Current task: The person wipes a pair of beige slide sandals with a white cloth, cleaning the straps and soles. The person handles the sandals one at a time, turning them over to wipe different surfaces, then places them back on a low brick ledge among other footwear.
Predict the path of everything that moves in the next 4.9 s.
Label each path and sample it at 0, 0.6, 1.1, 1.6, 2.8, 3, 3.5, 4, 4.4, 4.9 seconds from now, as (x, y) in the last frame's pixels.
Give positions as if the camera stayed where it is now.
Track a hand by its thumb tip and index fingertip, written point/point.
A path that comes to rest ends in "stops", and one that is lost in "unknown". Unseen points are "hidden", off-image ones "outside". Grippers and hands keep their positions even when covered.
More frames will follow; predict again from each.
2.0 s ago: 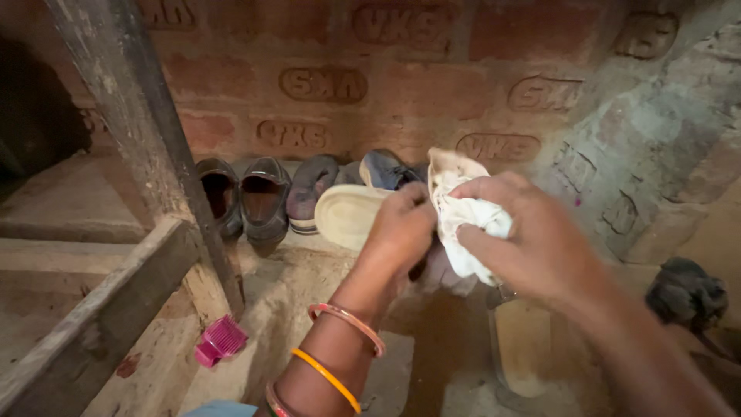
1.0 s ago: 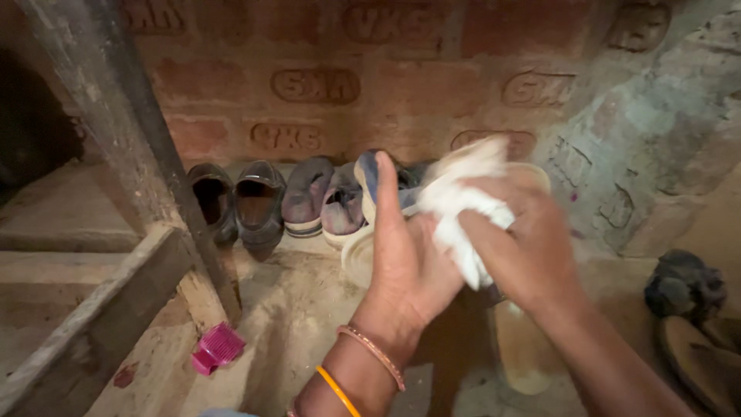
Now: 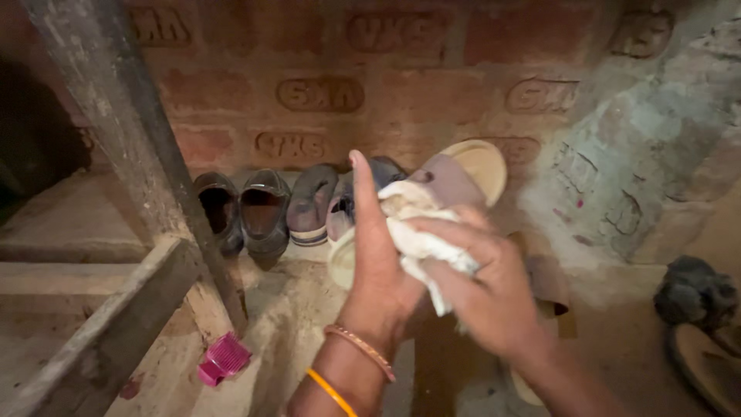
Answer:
white cloth: (423, 237) (479, 199) (538, 229) (562, 190) (497, 229) (470, 207) (470, 219) (452, 216) (442, 269) (499, 222)
beige slide sandal with mauve strap: (434, 197) (434, 206) (481, 275) (484, 258) (490, 234) (450, 198) (450, 207) (364, 179) (337, 204) (387, 193)
left hand: (347, 152)/(415, 187) (401, 176)/(416, 174) (480, 243)/(434, 232) (453, 200)/(511, 224) (467, 176)/(492, 191) (414, 153)/(456, 164) (413, 160)/(463, 169) (350, 166)/(326, 186) (281, 163)/(324, 158) (321, 153)/(395, 143)
right hand: (434, 263)/(426, 222) (478, 228)/(483, 187) (533, 222)/(525, 196) (569, 201)/(560, 162) (507, 184)/(494, 172) (464, 200)/(453, 177) (457, 212)/(450, 181) (468, 240)/(459, 199) (455, 281)/(441, 257) (504, 215)/(485, 202)

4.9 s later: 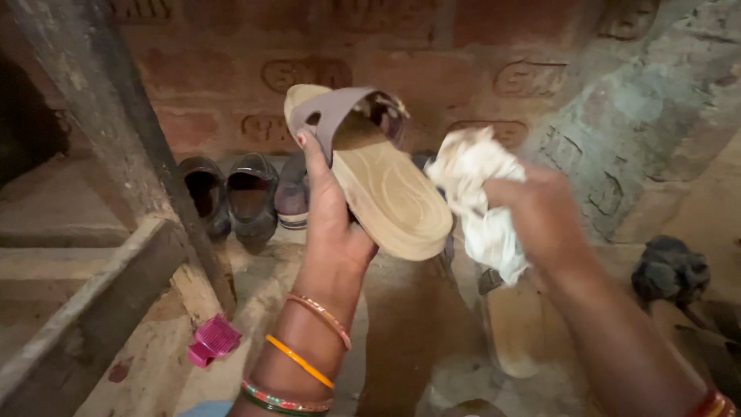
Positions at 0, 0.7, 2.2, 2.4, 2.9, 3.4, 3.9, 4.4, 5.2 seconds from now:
white cloth: (478, 199) (485, 191) (467, 195) (543, 137) (409, 223) (425, 201) (542, 141) (516, 158) (474, 250)
beige slide sandal with mauve strap: (368, 171) (397, 177) (434, 208) (467, 223) (398, 196) (406, 240) (453, 250) (440, 262) (409, 168)
left hand: (300, 131)/(376, 122) (344, 136)/(390, 136) (437, 158)/(425, 138) (468, 183)/(457, 166) (367, 151)/(419, 157) (391, 155)/(433, 171) (480, 209)/(461, 189) (480, 230)/(474, 199) (359, 132)/(412, 137)
right hand: (482, 192)/(465, 180) (485, 177)/(470, 172) (455, 181)/(473, 152) (519, 132)/(555, 95) (410, 218)/(402, 182) (437, 215)/(427, 181) (542, 138)/(541, 106) (512, 142)/(519, 124) (473, 213)/(459, 221)

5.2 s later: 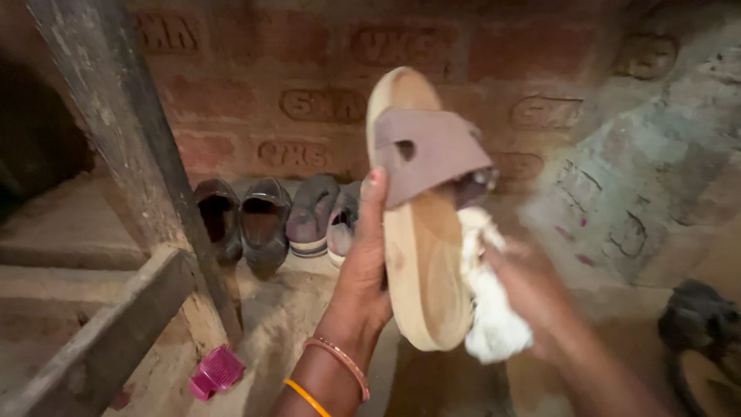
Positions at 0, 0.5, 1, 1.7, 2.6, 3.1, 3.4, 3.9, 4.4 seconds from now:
white cloth: (489, 290) (494, 310) (518, 282) (534, 278) (485, 254) (483, 231) (492, 237) (510, 254) (481, 255)
beige slide sandal with mauve strap: (424, 208) (414, 226) (461, 212) (484, 220) (466, 208) (465, 201) (479, 198) (486, 202) (480, 204)
dark blue sneaker: (432, 209) (432, 209) (432, 209) (422, 201) (418, 208) (421, 201) (423, 190) (435, 189) (435, 185)
left hand: (374, 173)/(427, 177) (373, 188)/(420, 193) (428, 278)/(421, 231) (454, 247)/(454, 234) (444, 243)/(443, 228) (436, 238)/(435, 223) (455, 235)/(450, 226) (459, 244)/(453, 234) (445, 237)/(443, 233)
right hand: (487, 251)/(473, 258) (443, 275)/(446, 288) (501, 242)/(499, 259) (526, 245)/(539, 269) (451, 247)/(477, 218) (474, 253)/(493, 226) (488, 253)/(495, 224) (488, 254)/(505, 244) (464, 259)/(477, 238)

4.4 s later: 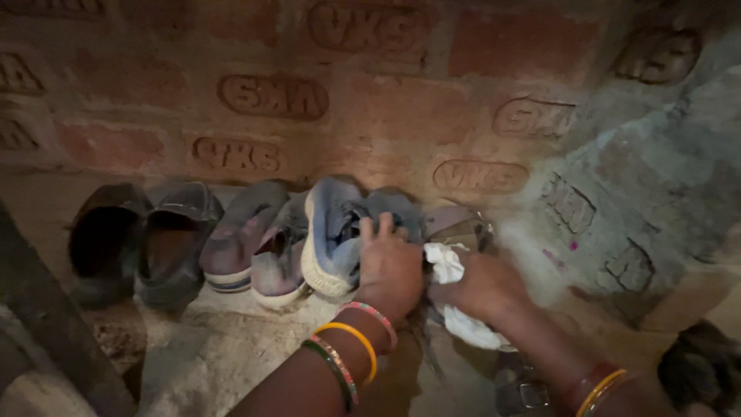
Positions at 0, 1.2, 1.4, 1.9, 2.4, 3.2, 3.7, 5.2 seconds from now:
white cloth: (454, 290) (554, 241) (568, 244) (492, 197) (407, 330) (428, 210) (508, 193) (500, 192)
beige slide sandal with mauve strap: (457, 235) (503, 388) stops
beige slide sandal with buckled mauve strap: (527, 388) (535, 357) (507, 346) (432, 307) (365, 321) (406, 334) (447, 303) (470, 217)
dark blue sneaker: (396, 220) (367, 237) (367, 237) (367, 237) (367, 237) (367, 237) hidden hidden
left hand: (411, 267)/(409, 259) (494, 363)/(501, 329) (464, 368)/(463, 306) (372, 245)/(398, 230) (353, 238)/(378, 244) (381, 219)/(400, 210) (409, 207)/(433, 193) (379, 74)/(445, 74)
right hand: (434, 296)/(450, 266) (526, 190)/(529, 216) (572, 172)/(551, 210) (455, 236)/(444, 200) (459, 355)/(420, 292) (439, 278)/(444, 214) (513, 240)/(525, 188) (528, 235)/(517, 204)

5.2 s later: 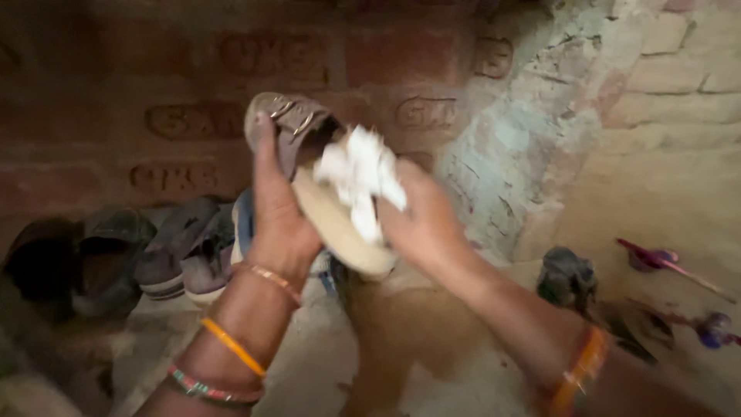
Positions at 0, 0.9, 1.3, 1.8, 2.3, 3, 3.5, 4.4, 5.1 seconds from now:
white cloth: (359, 176) (368, 158) (340, 238) (326, 187) (377, 128) (314, 183) (272, 193) (282, 163) (282, 169)
beige slide sandal with buckled mauve strap: (318, 185) (319, 228) (267, 226) (290, 226) (298, 225) (290, 236) (298, 272) (302, 253) (301, 253)
left hand: (262, 117)/(310, 110) (274, 168)/(309, 179) (230, 166)/(276, 167) (268, 173)/(304, 170) (307, 210)/(290, 181) (291, 192)/(283, 169) (281, 208)/(270, 176) (282, 205)/(273, 182) (289, 203)/(274, 176)
right hand: (377, 198)/(373, 183) (367, 168)/(360, 168) (367, 233)/(345, 225) (333, 192)/(322, 192) (381, 133)/(374, 112) (333, 196)/(323, 158) (291, 193)/(265, 164) (272, 211)/(286, 163) (282, 208)/(280, 169)

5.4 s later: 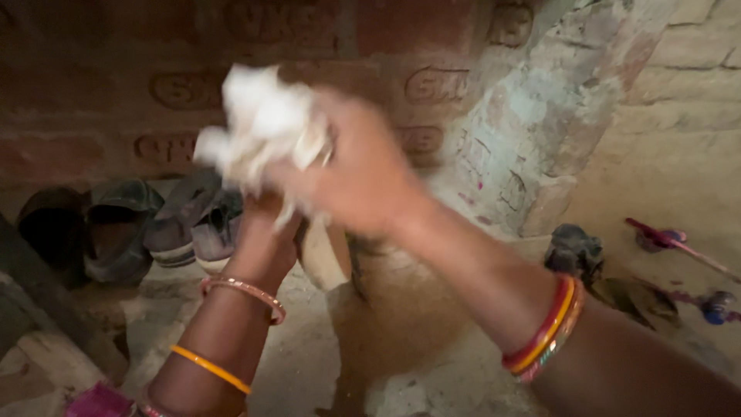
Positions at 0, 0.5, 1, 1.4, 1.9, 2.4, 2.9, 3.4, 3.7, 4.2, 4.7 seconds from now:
white cloth: (264, 130) (332, 96) (354, 160) (339, 78) (336, 121) (441, 97) (400, 118) (382, 90) (413, 159) (424, 153) (415, 153)
beige slide sandal with buckled mauve strap: (318, 226) (313, 173) (303, 173) (351, 214) (332, 231) (354, 196) (314, 186) (314, 177) (336, 167) (402, 221) (390, 225)
left hand: (318, 145)/(299, 131) (324, 149)/(277, 106) (295, 127)/(292, 116) (374, 179)/(363, 145) (364, 184)/(344, 152) (358, 170)/(360, 130) (307, 152)/(308, 143) (303, 141)/(270, 105) (298, 129)/(274, 74) (373, 146)/(340, 145) (328, 100)/(398, 154)
right hand: (278, 173)/(279, 127) (329, 116)/(323, 92) (360, 168)/(351, 149) (351, 94)/(351, 68) (339, 155)/(351, 118) (438, 92)/(428, 95) (394, 131)/(389, 119) (386, 130)/(376, 103) (399, 177)/(395, 163) (411, 196)/(405, 153) (402, 168)/(386, 144)

